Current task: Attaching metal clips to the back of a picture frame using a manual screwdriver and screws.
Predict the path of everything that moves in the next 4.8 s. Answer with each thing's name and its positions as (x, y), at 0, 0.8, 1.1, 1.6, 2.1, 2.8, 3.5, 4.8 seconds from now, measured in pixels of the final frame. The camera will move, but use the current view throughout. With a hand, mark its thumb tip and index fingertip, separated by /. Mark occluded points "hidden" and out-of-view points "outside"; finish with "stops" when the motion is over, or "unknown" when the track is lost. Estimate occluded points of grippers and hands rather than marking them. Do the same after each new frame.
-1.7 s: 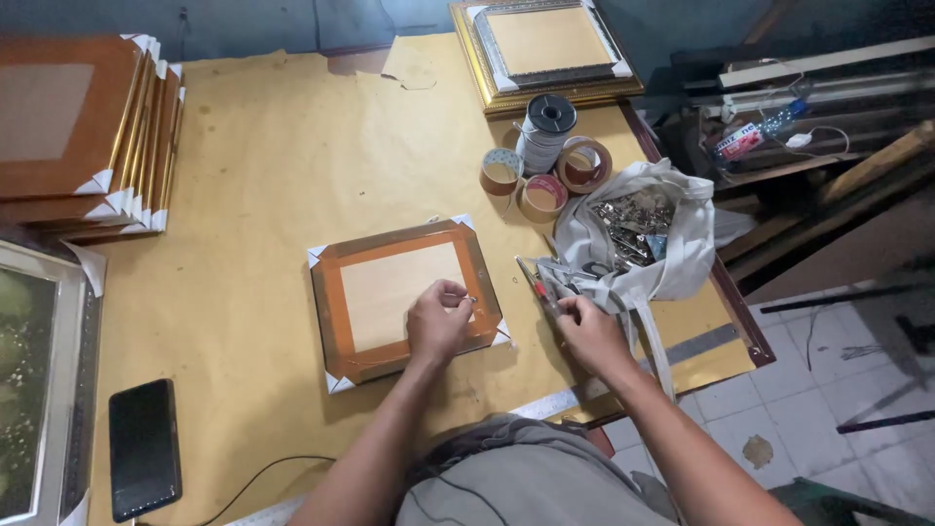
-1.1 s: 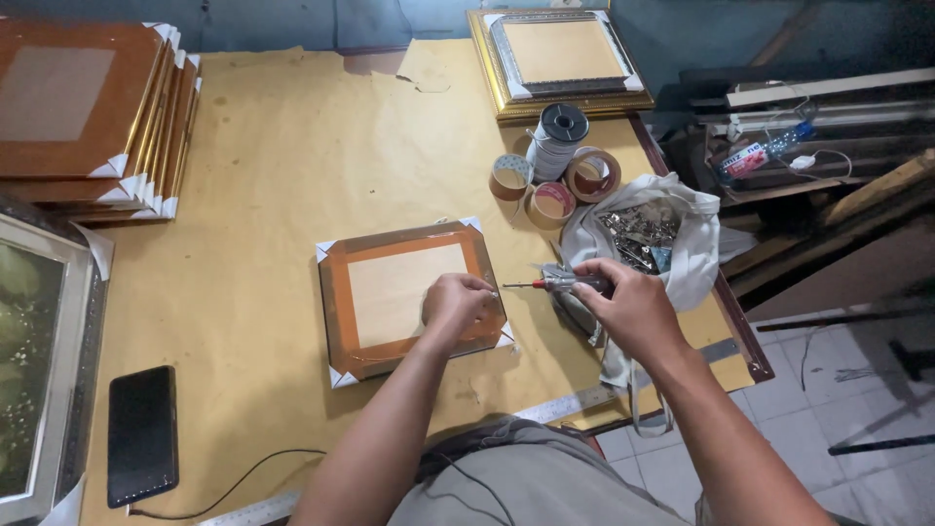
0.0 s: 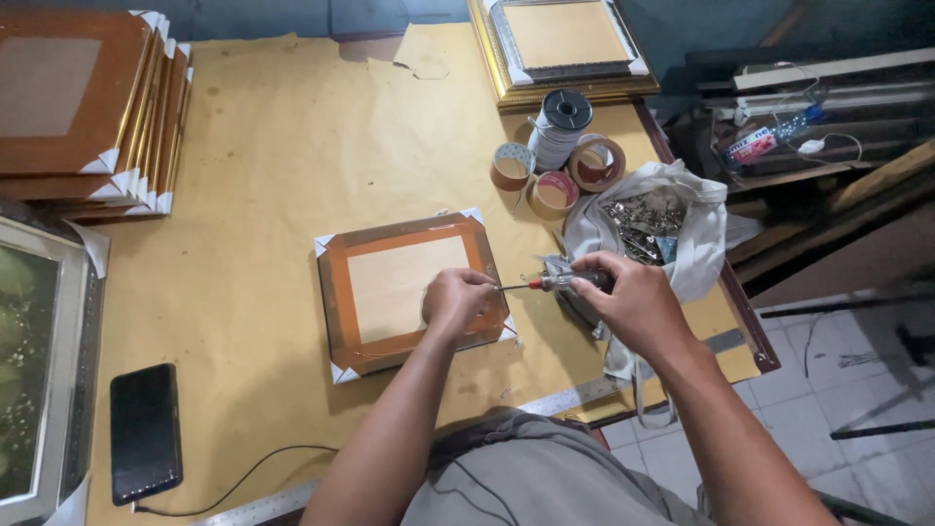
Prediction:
screwdriver with clear handle and red collar: (554, 282) (538, 275) (529, 273) (539, 277) (533, 276) stops
right hand: (576, 288)/(573, 271) (560, 281)/(541, 267) (546, 275)/(529, 272) (536, 262)/(562, 280) (531, 267)/(544, 270) (523, 267)/(531, 273) (529, 263)/(536, 271) (532, 267)/(529, 280)

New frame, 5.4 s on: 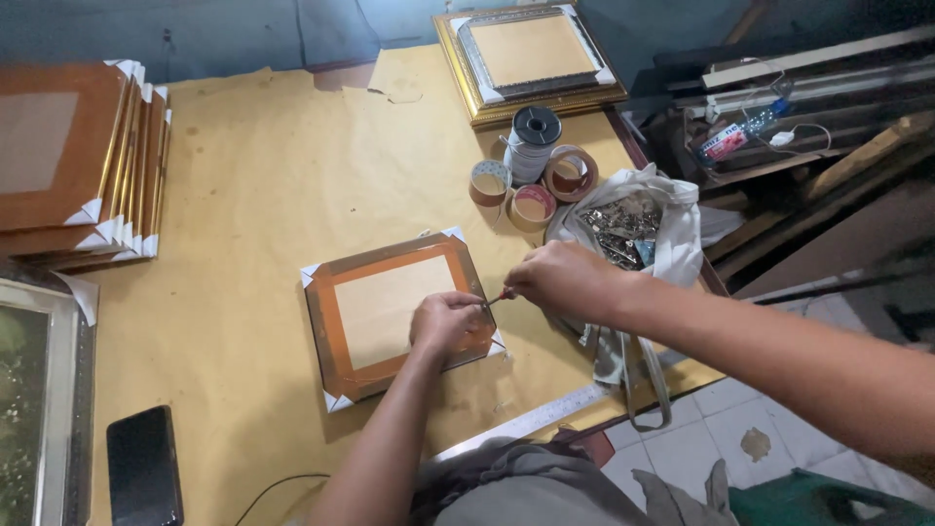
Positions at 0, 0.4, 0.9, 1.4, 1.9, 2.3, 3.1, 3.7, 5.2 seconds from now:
right hand: (518, 289)/(512, 292) (550, 304)/(530, 265) (516, 278)/(528, 284) (518, 283)/(525, 277) (533, 288)/(519, 296) (496, 290)/(522, 276) (517, 300)/(513, 261) (497, 287)/(527, 270) (532, 295)/(505, 297)

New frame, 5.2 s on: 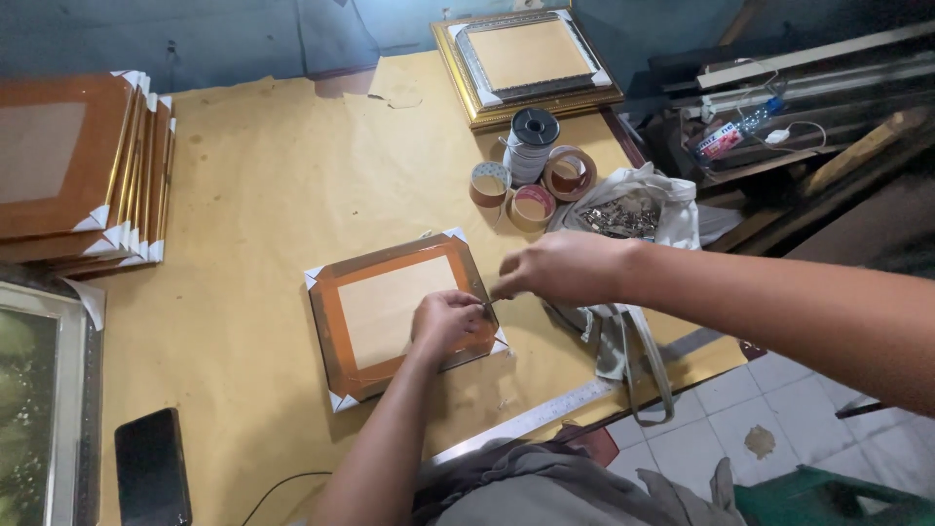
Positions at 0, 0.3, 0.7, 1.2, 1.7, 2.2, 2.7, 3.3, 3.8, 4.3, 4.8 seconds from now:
screwdriver with clear handle and red collar: (503, 292) (504, 289) (508, 285) (519, 285) (509, 288) (511, 290) (520, 292) (518, 286) (522, 289) (513, 294) (511, 295)
right hand: (536, 293)/(509, 295) (503, 278)/(521, 274) (543, 274)/(521, 281) (516, 292)/(518, 257) (505, 280)/(515, 292) (523, 288)/(509, 292) (553, 282)/(533, 293) (561, 277)/(515, 271) (522, 281)/(534, 274) (516, 291)/(498, 285) (541, 294)/(528, 303)

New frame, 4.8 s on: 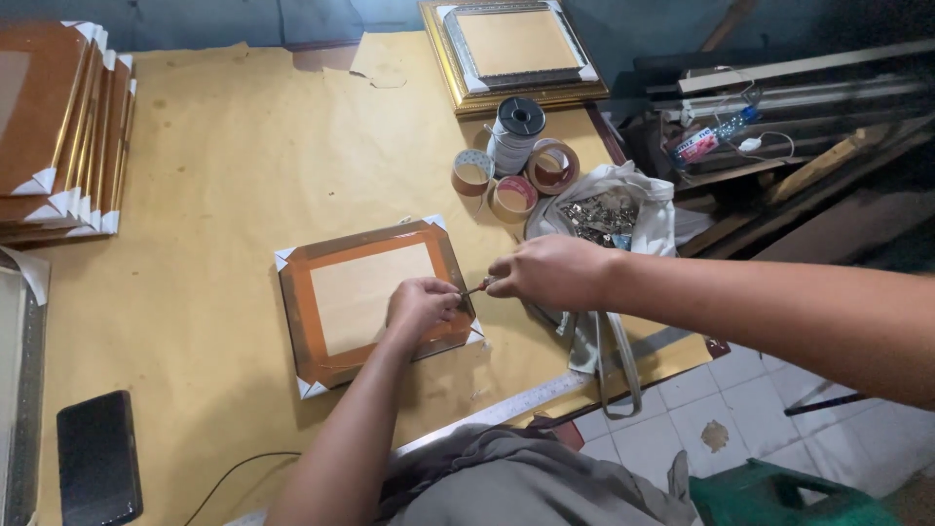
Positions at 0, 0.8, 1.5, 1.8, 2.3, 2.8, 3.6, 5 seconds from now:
right hand: (521, 283)/(507, 292) (508, 281)/(496, 287) (499, 284)/(493, 286) (487, 283)/(502, 248) (498, 264)/(506, 255) (512, 284)/(489, 285) (496, 272)/(483, 265) (504, 280)/(486, 275)

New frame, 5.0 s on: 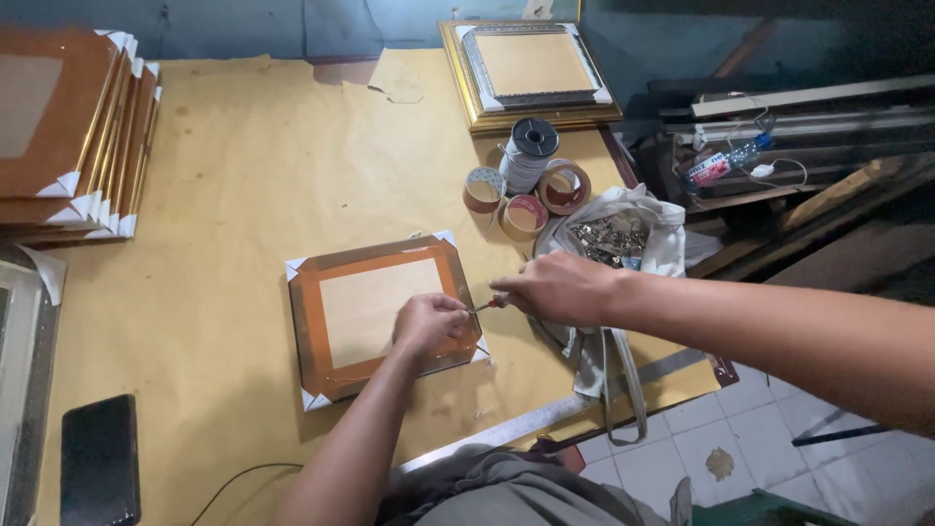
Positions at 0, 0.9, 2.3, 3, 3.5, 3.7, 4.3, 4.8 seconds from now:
right hand: (511, 297)/(493, 292) (505, 294)/(511, 269) (507, 289)/(502, 259) (535, 308)/(509, 268) (489, 283)/(512, 283) (526, 287)/(491, 284) (528, 301)/(513, 263) (503, 290)/(504, 288)

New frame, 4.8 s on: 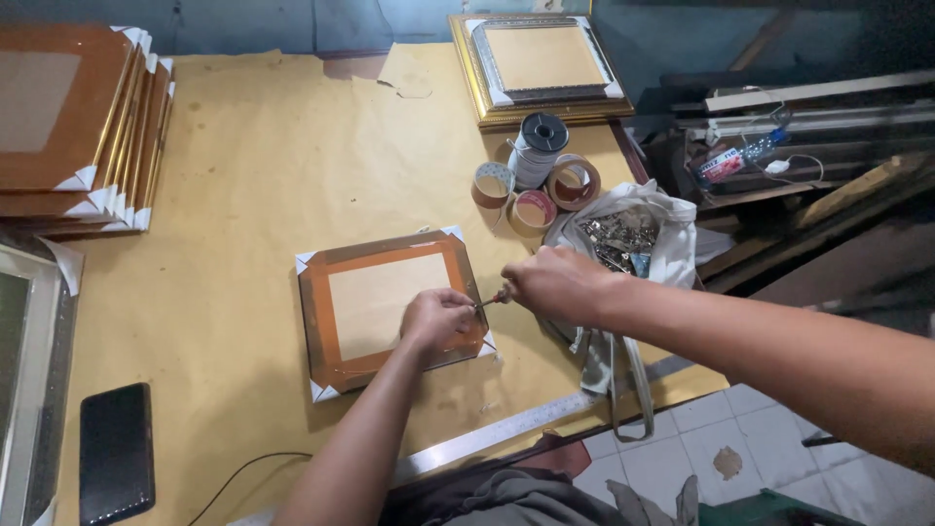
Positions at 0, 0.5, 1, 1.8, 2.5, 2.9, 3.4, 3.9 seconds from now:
right hand: (511, 287)/(513, 285) (531, 290)/(512, 301) (537, 297)/(501, 275) (542, 289)/(525, 299) (520, 297)/(502, 297) (526, 281)/(503, 251) (506, 276)/(509, 288) (520, 294)/(497, 293)

